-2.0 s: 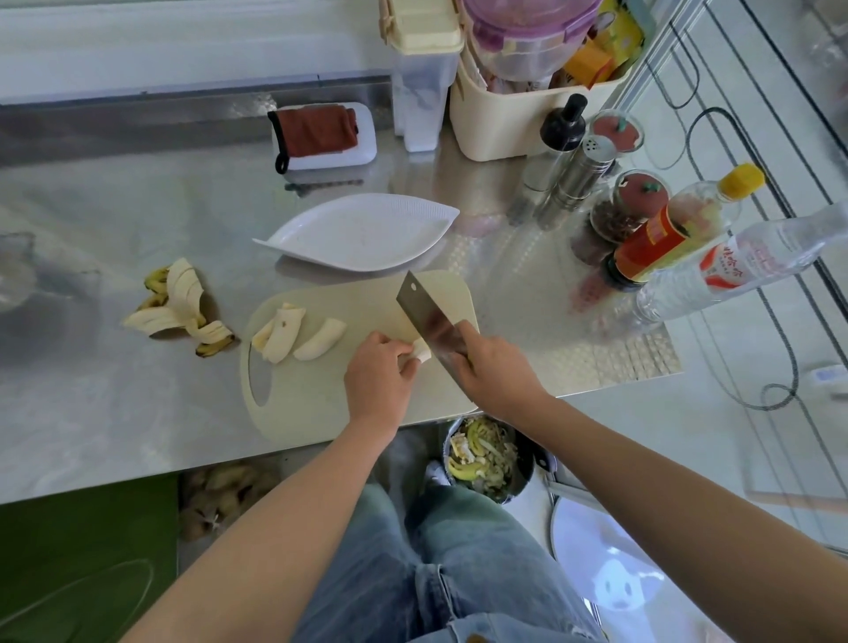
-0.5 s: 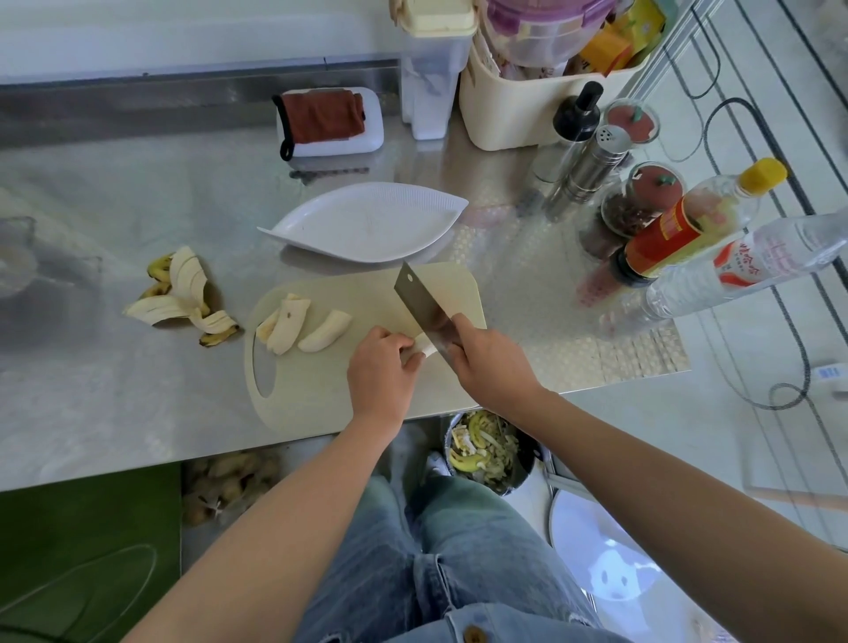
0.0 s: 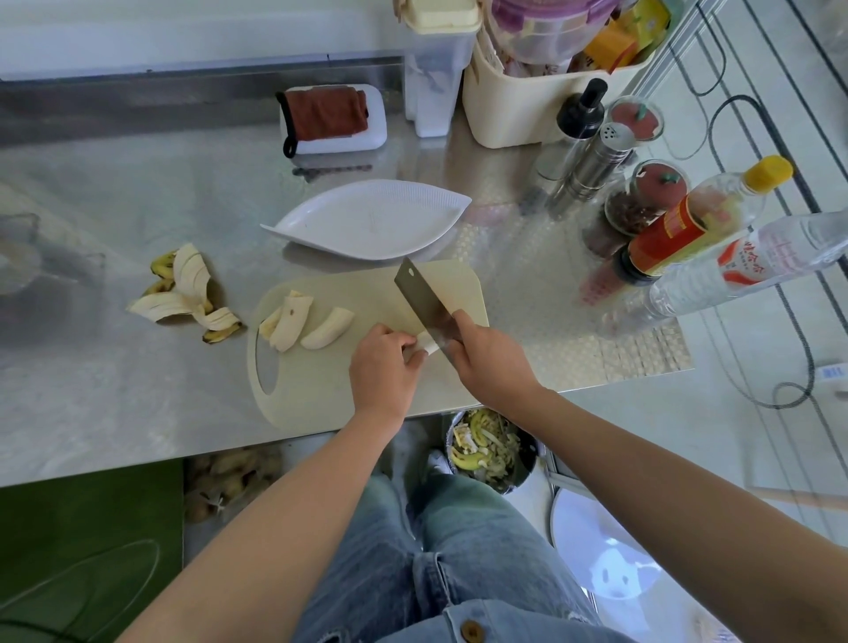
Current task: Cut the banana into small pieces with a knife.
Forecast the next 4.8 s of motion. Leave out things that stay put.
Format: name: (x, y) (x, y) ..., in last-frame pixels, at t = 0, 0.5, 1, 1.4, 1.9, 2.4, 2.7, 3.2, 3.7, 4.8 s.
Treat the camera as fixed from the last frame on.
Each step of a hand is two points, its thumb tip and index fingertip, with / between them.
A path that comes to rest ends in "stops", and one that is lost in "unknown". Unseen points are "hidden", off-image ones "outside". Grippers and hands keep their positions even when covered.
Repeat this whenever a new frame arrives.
left hand: (421, 346)/(414, 340) (422, 345)/(415, 341) (418, 352)/(409, 348) (417, 351)/(410, 348) (415, 352)/(407, 348) (416, 351)/(407, 349) (415, 350)/(406, 348) (416, 351)/(406, 347) (416, 351)/(406, 348) (417, 358)/(397, 355)

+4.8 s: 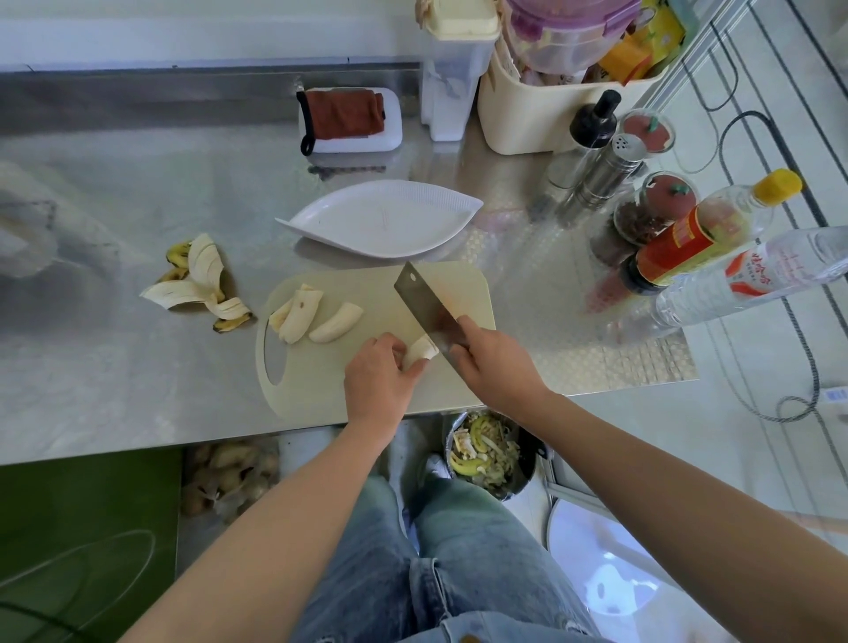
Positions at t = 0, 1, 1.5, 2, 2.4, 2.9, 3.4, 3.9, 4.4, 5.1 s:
kitchen knife with black handle: (439, 322) (435, 331) (434, 324) (435, 339) (432, 333) (432, 339) (430, 336) (432, 336) (434, 343) (432, 348)
right hand: (453, 343)/(460, 341) (452, 349)/(455, 346) (452, 346)/(458, 346) (451, 358)/(452, 348) (451, 352)/(455, 350) (448, 358)/(449, 348) (448, 354)/(450, 349) (451, 357)/(454, 352) (453, 360)/(457, 359) (450, 364)/(454, 359)

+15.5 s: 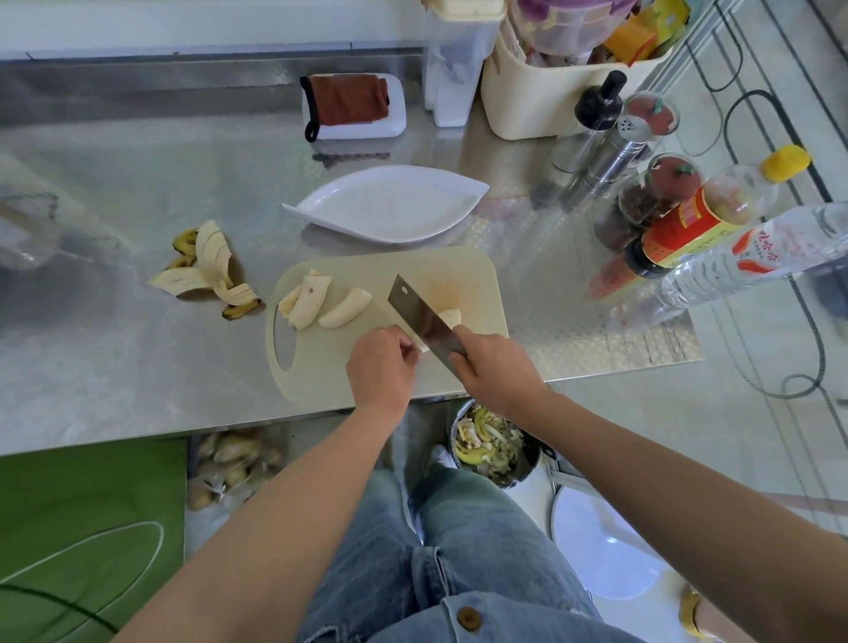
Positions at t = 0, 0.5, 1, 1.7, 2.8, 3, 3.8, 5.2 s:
peeled banana piece: (421, 345) (422, 343) (424, 343) (422, 345) (444, 323) stops

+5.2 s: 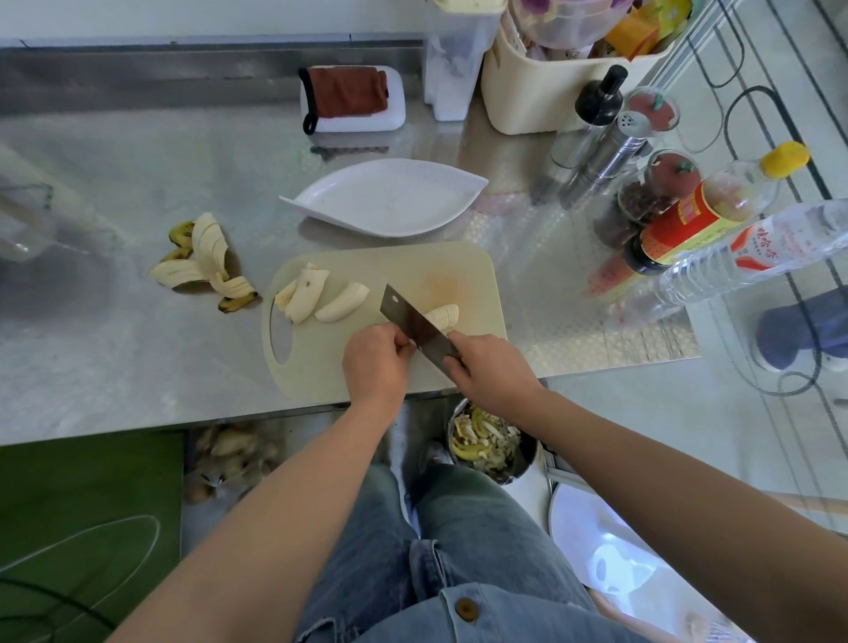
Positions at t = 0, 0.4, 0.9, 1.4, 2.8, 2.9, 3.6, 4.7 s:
kitchen knife with black handle: (428, 337) (427, 333) (432, 326) (456, 335) (461, 293) (462, 302) (468, 279) (462, 263)
peeled banana piece: (441, 318) (443, 317) (447, 316) (447, 316) (435, 280) (429, 284) hidden hidden
left hand: (406, 340)/(408, 348) (406, 340)/(407, 349) (407, 341)/(406, 345) (387, 345)/(384, 331) (395, 334)/(378, 332) (396, 332)/(377, 330) (395, 327)/(378, 329) (386, 314)/(375, 330)
right hand: (447, 354)/(456, 357) (447, 352)/(455, 356) (453, 349)/(461, 354) (477, 346)/(486, 347) (471, 290)/(475, 287) (472, 298)/(477, 294) (475, 274)/(484, 276) (470, 255)/(477, 257)

